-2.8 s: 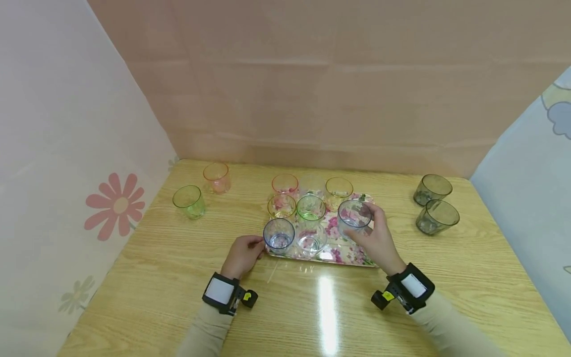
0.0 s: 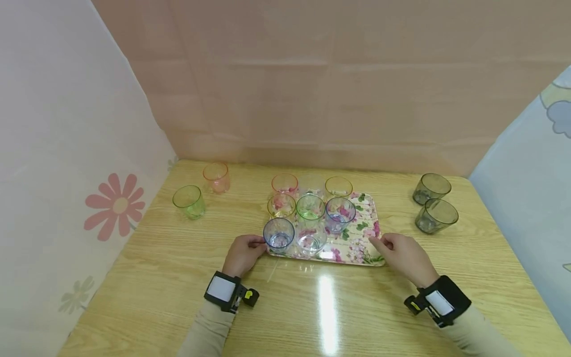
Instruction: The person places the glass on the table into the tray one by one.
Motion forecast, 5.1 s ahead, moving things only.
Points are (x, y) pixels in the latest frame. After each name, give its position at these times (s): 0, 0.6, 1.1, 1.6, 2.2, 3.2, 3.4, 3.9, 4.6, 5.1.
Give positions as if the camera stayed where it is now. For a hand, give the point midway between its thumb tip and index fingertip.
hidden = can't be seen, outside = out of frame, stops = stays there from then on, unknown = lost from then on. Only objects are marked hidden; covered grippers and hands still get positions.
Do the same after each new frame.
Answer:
green translucent glass: (190, 202) (190, 202) (190, 202) (190, 202) (190, 202) (191, 202) (192, 202) (200, 207) (220, 217) (241, 232)
left hand: (269, 247) (269, 246) (268, 243) (231, 196) (145, 171) (193, 196) (195, 196) (204, 199) (228, 216) (249, 233)
right hand: (384, 249) (390, 266) (390, 267) (390, 266) (390, 266) (390, 266) (390, 266) (390, 266) (389, 267) (395, 254)

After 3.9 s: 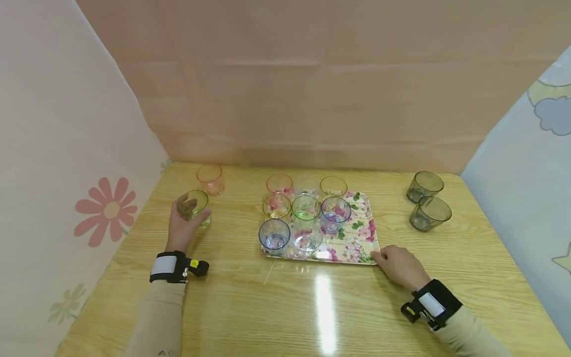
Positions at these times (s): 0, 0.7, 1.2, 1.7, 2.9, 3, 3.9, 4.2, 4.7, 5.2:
green translucent glass: (194, 209) (215, 220) (236, 234) (283, 252) (330, 260) (330, 261) (357, 244) (352, 243) (343, 244) (338, 242)
left hand: (198, 201) (223, 218) (245, 235) (292, 252) (319, 256) (319, 258) (250, 235) (261, 247) (266, 253) (266, 254)
right hand: (386, 264) (385, 265) (390, 252) (390, 224) (340, 253) (338, 257) (361, 243) (356, 243) (346, 245) (342, 243)

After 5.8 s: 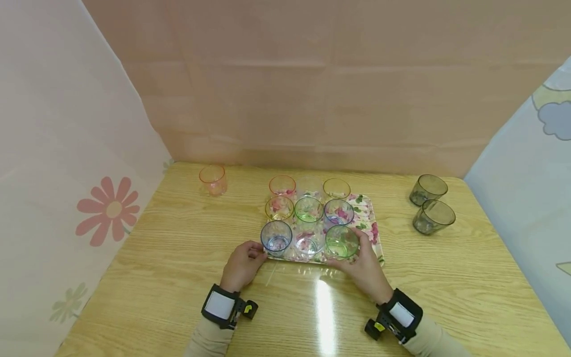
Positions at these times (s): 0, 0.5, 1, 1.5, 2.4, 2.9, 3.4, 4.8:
left hand: (268, 255) (268, 256) (268, 256) (267, 253) (212, 157) (210, 167) (215, 178) (220, 179)
right hand: (346, 245) (380, 234) (390, 257) (389, 268) stops

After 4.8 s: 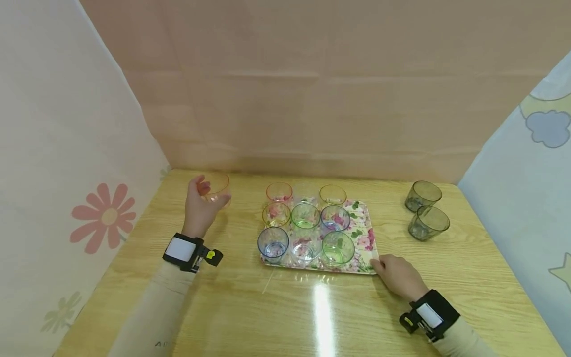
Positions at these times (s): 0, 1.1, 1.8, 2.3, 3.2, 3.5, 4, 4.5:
pink translucent glass: (215, 188) (285, 226) (339, 248) (338, 244) (349, 239) (361, 228) (377, 204) (363, 204)
left hand: (218, 185) (291, 227) (340, 251) (327, 239) (256, 218) (243, 228) (261, 255) (264, 259)
right hand: (384, 273) (388, 223) (365, 215) (349, 233) (358, 236) (374, 225) (391, 201) (374, 202)

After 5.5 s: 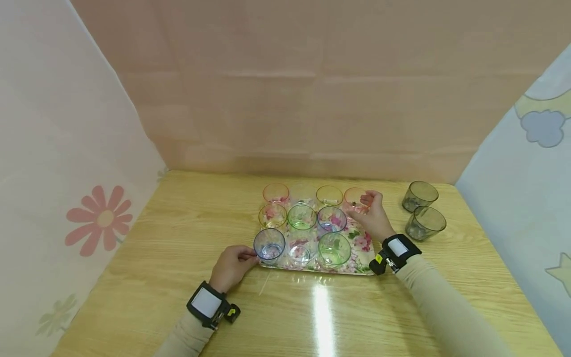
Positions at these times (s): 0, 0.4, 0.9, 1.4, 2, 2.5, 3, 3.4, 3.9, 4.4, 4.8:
smoky gray glass: (426, 223) (426, 223) (426, 223) (426, 223) (426, 223) (425, 223) (425, 223) (421, 220) (394, 219) (373, 223) (364, 226)
right hand: (365, 201) (365, 199) (397, 185) (487, 187) (450, 215) (440, 218) (436, 219) (431, 217) (400, 217) (378, 222) (368, 225)

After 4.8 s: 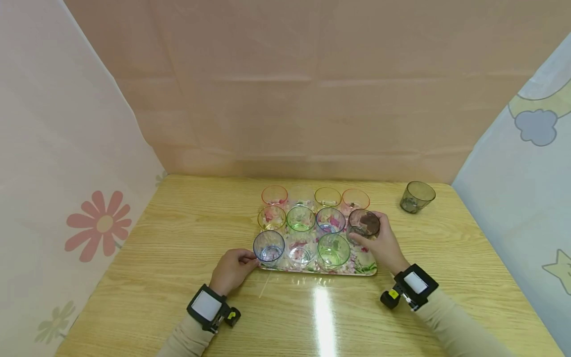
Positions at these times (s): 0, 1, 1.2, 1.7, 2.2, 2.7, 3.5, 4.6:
right hand: (367, 225) (363, 227) (363, 227) (362, 227) (362, 227) (374, 220) (443, 172) (435, 191)

